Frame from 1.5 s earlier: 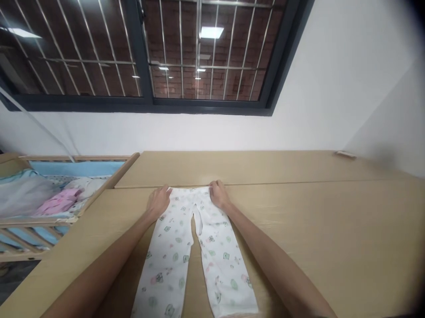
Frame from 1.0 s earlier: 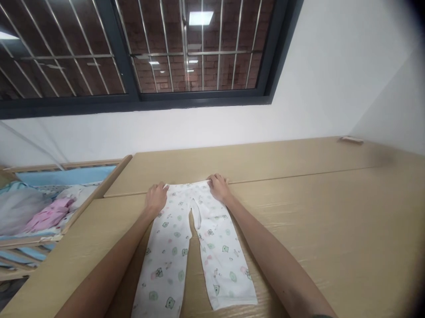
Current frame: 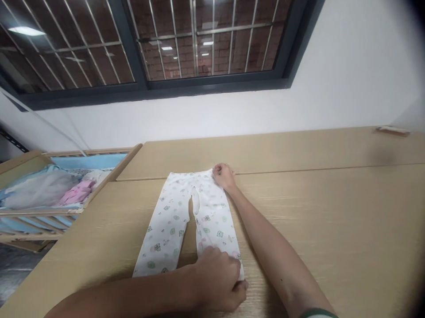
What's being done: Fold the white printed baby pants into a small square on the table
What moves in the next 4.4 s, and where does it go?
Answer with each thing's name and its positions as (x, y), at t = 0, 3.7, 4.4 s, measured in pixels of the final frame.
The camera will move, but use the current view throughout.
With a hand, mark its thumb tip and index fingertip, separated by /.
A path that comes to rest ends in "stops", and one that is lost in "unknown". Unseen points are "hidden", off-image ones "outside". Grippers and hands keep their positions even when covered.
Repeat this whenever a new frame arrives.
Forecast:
white printed baby pants: (197, 223) (157, 255) (179, 215)
right hand: (215, 171)/(215, 169) outside/(159, 311) (174, 196)/(171, 186)

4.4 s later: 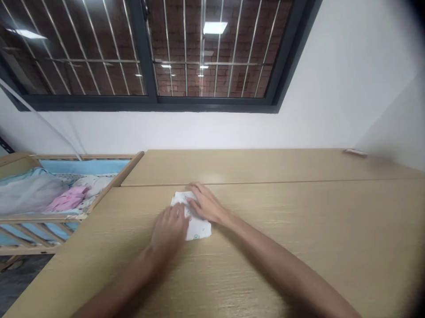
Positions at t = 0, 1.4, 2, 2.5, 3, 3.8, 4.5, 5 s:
white printed baby pants: (193, 217) (188, 215) (186, 203) (188, 198) (188, 200) (192, 206) (190, 206) (189, 210)
left hand: (186, 216)/(184, 206) (168, 247)/(184, 237) (175, 198)/(174, 191) (192, 207)/(186, 188) (181, 210)/(179, 195) (186, 206)/(181, 198) (204, 239)/(202, 235) (199, 228)/(200, 219)
right hand: (189, 199)/(185, 190) (202, 243)/(198, 218) (198, 190)/(197, 194) (189, 206)/(184, 192) (194, 211)/(193, 192) (199, 186)/(199, 180) (181, 218)/(171, 212) (195, 198)/(191, 185)

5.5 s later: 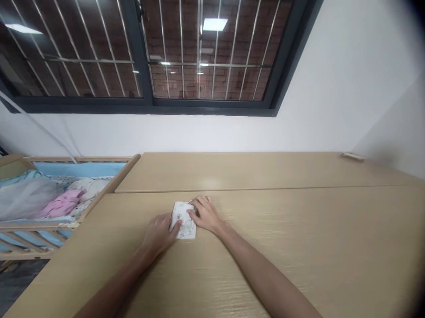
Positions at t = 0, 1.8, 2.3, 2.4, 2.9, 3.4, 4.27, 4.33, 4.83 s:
white printed baby pants: (184, 220) hidden hidden hidden (189, 233) (191, 242) (191, 232) stops

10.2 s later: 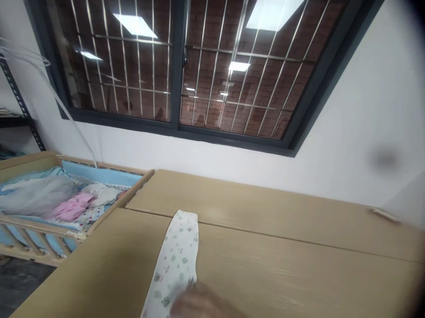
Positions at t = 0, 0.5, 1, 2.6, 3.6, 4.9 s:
white printed baby pants: (175, 265) (179, 270) (183, 276) (181, 261) (188, 237) (186, 236)

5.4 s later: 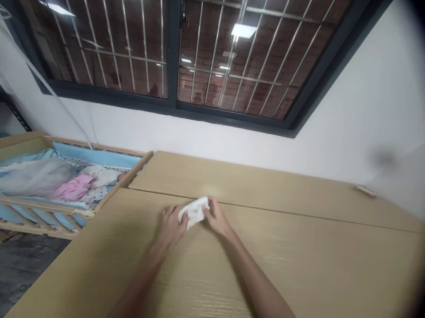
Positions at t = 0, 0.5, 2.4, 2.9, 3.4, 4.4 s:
white printed baby pants: (195, 212) (196, 215) outside outside outside (195, 248)
left hand: (184, 212)/(185, 207) (192, 220)/(191, 214) unknown
right hand: (204, 205)/(203, 198) (194, 198)/(192, 190) outside outside (229, 270)/(224, 264) (215, 197)/(217, 195)

